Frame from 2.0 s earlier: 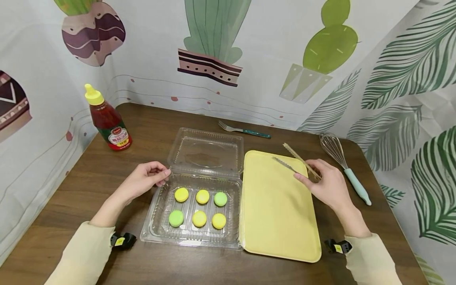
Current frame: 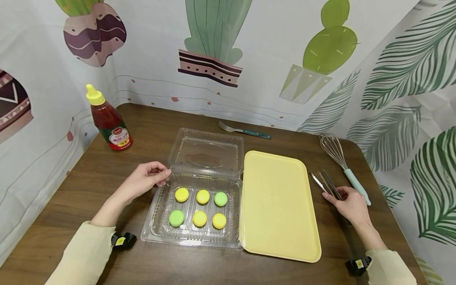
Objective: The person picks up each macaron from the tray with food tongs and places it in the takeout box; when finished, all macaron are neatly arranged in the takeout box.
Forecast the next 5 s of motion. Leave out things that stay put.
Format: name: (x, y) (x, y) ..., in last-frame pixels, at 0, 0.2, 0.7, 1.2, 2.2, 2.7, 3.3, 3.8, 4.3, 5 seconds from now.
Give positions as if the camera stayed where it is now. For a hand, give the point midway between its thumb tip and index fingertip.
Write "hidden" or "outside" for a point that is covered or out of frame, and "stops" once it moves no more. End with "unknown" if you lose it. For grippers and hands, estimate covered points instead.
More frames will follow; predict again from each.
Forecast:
left hand: (169, 175) (170, 175) (169, 175) (166, 171) (169, 139) (178, 137) (179, 137) (177, 127) (173, 119) (161, 113)
right hand: (332, 193) (332, 194) (332, 195) (332, 186) (269, 148) (249, 142) (243, 142) (247, 133) (250, 125) (260, 129)

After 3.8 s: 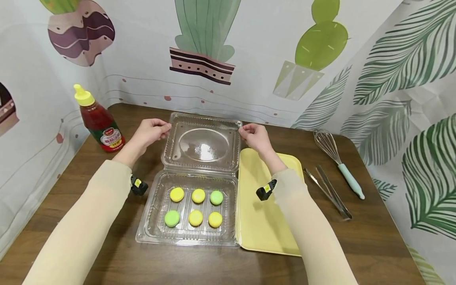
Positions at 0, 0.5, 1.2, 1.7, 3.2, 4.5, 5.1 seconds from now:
clear plastic hinged takeout box: (195, 181) (195, 178) (196, 178) (194, 188) (193, 200) stops
left hand: (170, 127) (166, 118) (152, 112) (143, 144) (145, 230) (144, 228) (144, 233)
right hand: (241, 131) (244, 123) (253, 126) (256, 157) (240, 236) (239, 233) (238, 239)

